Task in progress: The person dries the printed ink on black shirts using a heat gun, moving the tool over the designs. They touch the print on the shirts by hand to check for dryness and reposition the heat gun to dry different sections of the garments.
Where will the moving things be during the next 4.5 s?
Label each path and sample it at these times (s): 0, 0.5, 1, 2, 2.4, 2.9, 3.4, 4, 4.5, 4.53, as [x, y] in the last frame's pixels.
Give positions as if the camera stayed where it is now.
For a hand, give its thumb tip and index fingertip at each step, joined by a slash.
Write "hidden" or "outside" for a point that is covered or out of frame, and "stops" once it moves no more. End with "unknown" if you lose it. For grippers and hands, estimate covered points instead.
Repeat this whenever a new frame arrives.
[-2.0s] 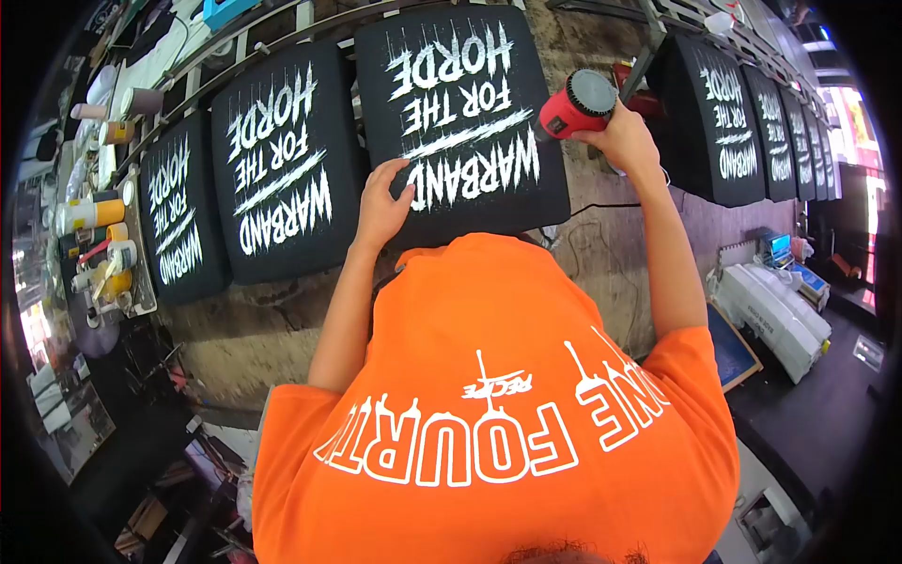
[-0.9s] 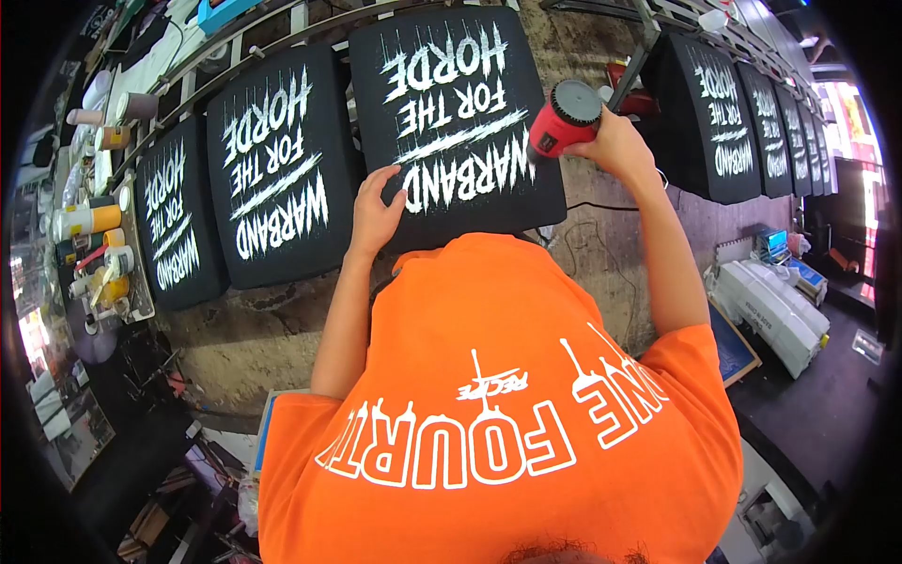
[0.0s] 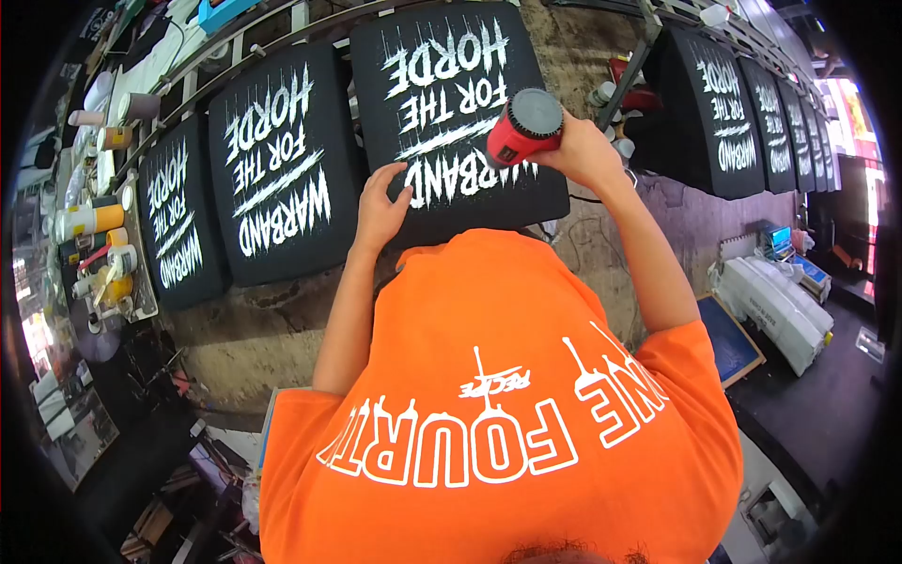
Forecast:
red heat gun: [524, 128] [456, 141] [402, 143] [473, 134] [438, 158] [425, 169] [492, 159] [595, 154] [579, 98] [578, 91]
left hand: [408, 185]/[402, 163] [393, 190]/[385, 168] [367, 190]/[355, 171] [401, 185]/[396, 167] [393, 181]/[390, 164] [368, 177]/[369, 162] [401, 187]/[396, 171] [419, 185]/[414, 169] [420, 191]/[413, 175] [420, 193]/[413, 177]
right hand: [530, 154]/[551, 99] [468, 167]/[476, 106] [426, 162]/[426, 112] [486, 160]/[495, 96] [454, 184]/[457, 128] [441, 194]/[442, 144] [504, 188]/[512, 130] [593, 177]/[615, 137] [575, 121]/[604, 93] [573, 113]/[607, 84]

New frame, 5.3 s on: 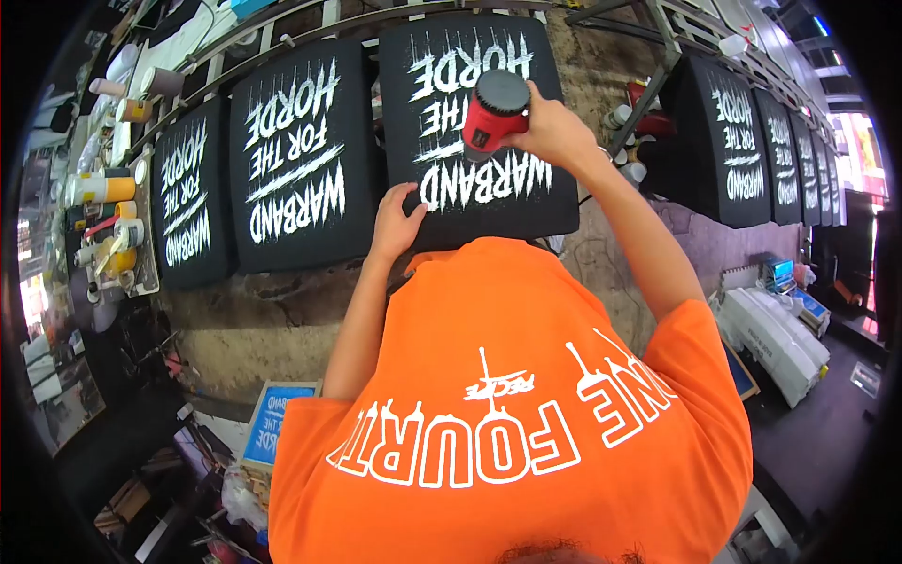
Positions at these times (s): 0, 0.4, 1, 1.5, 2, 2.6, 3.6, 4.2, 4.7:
red heat gun: [495, 111] [419, 129] [530, 78] [621, 6] outside [399, 89] [426, 125] [536, 97] [586, 93]
left hand: [423, 201]/[414, 181] [403, 173]/[380, 137] [552, 103]/[566, 104] [637, 46]/[637, 32] outside/[532, 0] [414, 123]/[403, 118] [432, 151]/[414, 150] [539, 124]/[522, 115] [594, 123]/[564, 110]
right hand: [509, 136]/[526, 87] [445, 150]/[444, 101] [550, 131]/[565, 63] [612, 216]/[624, 176] [643, 162]/[636, 158] [620, 155]/[619, 151] [535, 182]/[532, 179] [591, 184]/[589, 177] [604, 181]/[603, 175]

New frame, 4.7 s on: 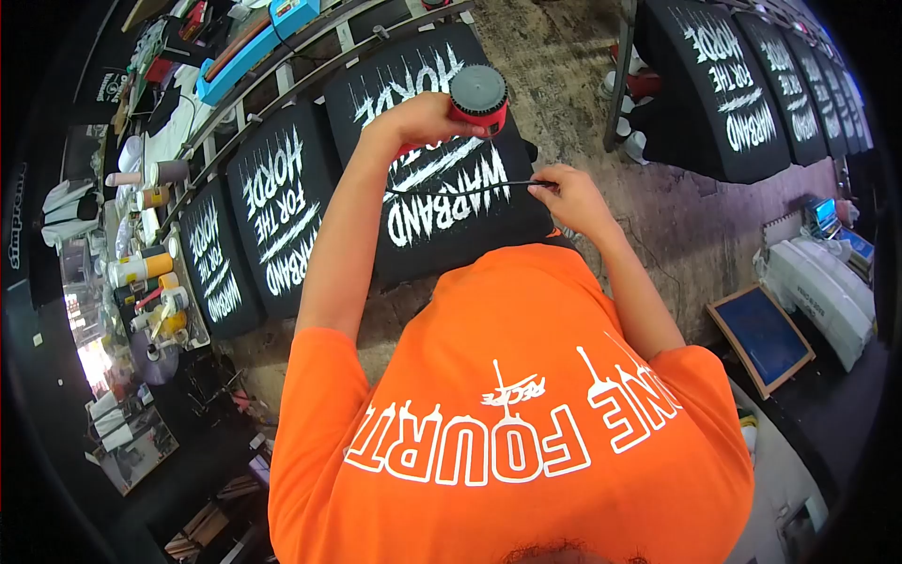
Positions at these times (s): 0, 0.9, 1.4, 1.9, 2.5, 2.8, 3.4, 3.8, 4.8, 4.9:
red heat gun: [476, 103] [326, 191] [380, 145] [460, 96] [435, 106] [384, 129] [318, 173] [348, 146] [448, 87] [445, 91]
left hand: [486, 135]/[465, 127] [339, 211]/[331, 207] [388, 169]/[379, 164] [465, 129]/[446, 121] [441, 133]/[426, 127] [392, 154]/[376, 151] [329, 188]/[322, 192] [358, 165]/[350, 161] [454, 118]/[434, 115] [450, 122]/[430, 118]
right hand: [533, 186]/[535, 179] [439, 213]/[439, 204] [475, 200]/[479, 192] [509, 198]/[513, 191] [488, 195]/[492, 187] [465, 200]/[467, 191] [436, 224]/[435, 210] [451, 209]/[454, 197] [485, 180]/[495, 173] [486, 182]/[496, 174]

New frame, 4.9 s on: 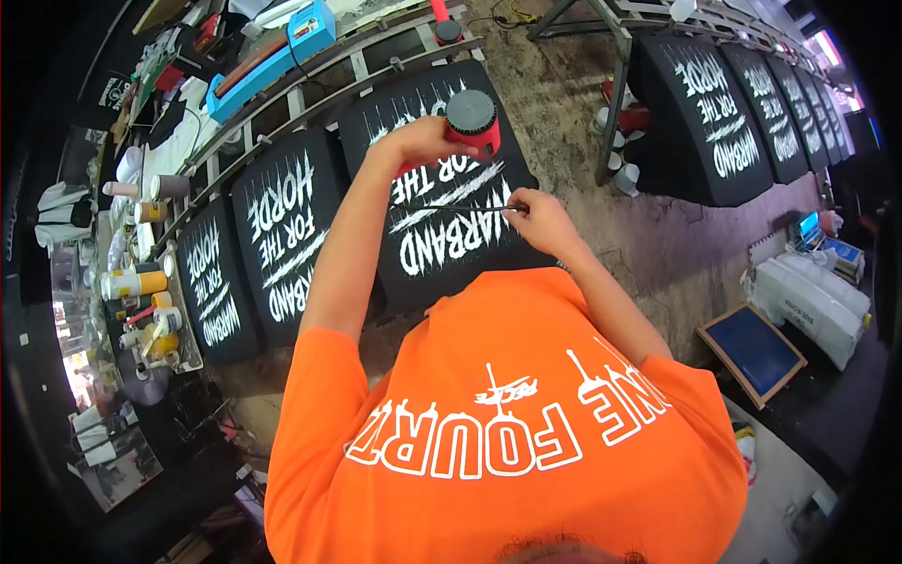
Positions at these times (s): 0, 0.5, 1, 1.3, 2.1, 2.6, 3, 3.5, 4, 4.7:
red heat gun: [472, 124] [405, 150] [361, 176] [339, 184] [420, 140] [485, 115] [444, 128] [357, 167] [352, 172] [455, 114]
left hand: [478, 154]/[455, 149] [415, 174]/[398, 173] [373, 198]/[356, 200] [349, 202]/[342, 200] [428, 161]/[415, 157] [488, 145]/[472, 135] [446, 155]/[431, 146] [363, 192]/[350, 190] [356, 196]/[349, 192] [452, 143]/[443, 134]
right hand: [506, 211]/[514, 205] [480, 219]/[484, 211] [448, 234]/[450, 223] [442, 247]/[442, 234] [490, 223]/[492, 213] [516, 212]/[518, 205] [494, 215]/[493, 206] [437, 236]/[434, 224] [437, 243]/[434, 232] [508, 216]/[509, 208]

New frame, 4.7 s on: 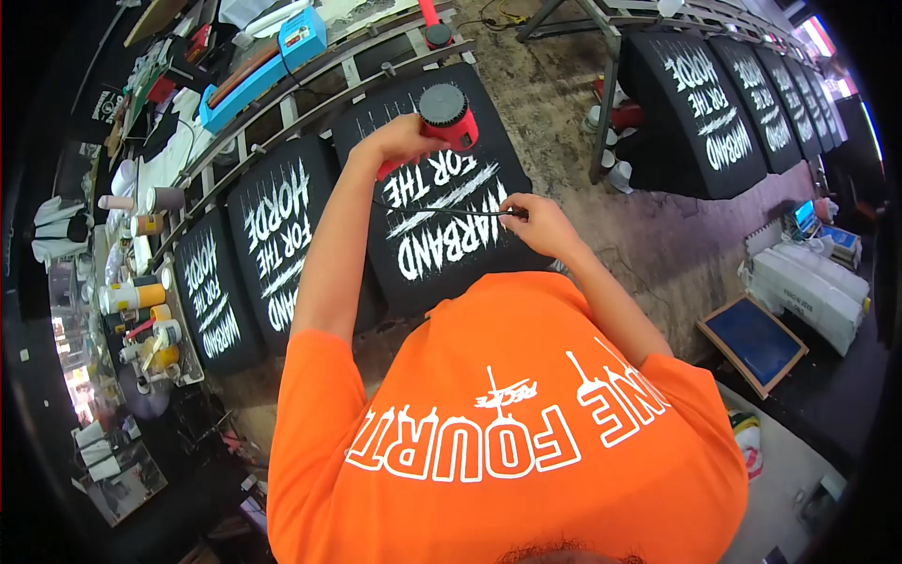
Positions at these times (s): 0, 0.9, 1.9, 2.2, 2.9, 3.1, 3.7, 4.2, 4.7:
red heat gun: [448, 117] [413, 137] [355, 170] [406, 138] [476, 106] [466, 109] [376, 150] [340, 170] [413, 118]
left hand: [446, 146]/[437, 138] [411, 165]/[399, 158] [362, 196]/[354, 190] [410, 166]/[399, 160] [479, 134]/[464, 126] [469, 136]/[453, 128] [385, 174]/[369, 172] [351, 189]/[341, 188] [418, 141]/[406, 139]
right hand: [505, 217]/[505, 208] [477, 229]/[477, 219] [441, 242]/[440, 229] [482, 221]/[483, 209] [491, 189]/[485, 179] [471, 192]/[461, 184] [433, 211]/[419, 201] [425, 217]/[419, 208] [451, 187]/[454, 177]

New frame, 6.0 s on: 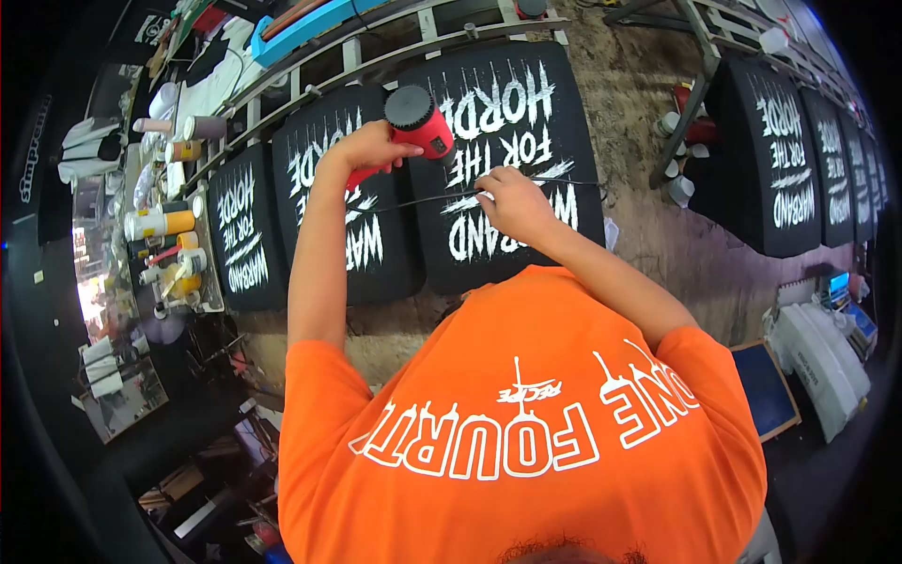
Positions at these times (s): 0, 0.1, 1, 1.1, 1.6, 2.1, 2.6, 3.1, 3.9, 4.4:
red heat gun: [419, 121] [402, 128] [522, 83] [540, 80] [517, 82] [431, 106] [400, 117] [481, 87] [534, 69] [439, 90]
left hand: [423, 149]/[406, 147] [408, 155]/[394, 151] [522, 110]/[508, 101] [539, 109]/[524, 100] [511, 109]/[499, 99] [432, 133]/[419, 127] [406, 141]/[397, 135] [479, 112]/[473, 105] [533, 95]/[513, 87] [438, 116]/[424, 111]
right hand: [481, 193]/[481, 185] [475, 200]/[472, 190] [548, 179]/[549, 170] [555, 178]/[557, 169] [542, 180]/[542, 171] [487, 189]/[487, 183] [474, 202]/[472, 194] [525, 184]/[525, 176] [549, 174]/[550, 168] [495, 178]/[495, 170]

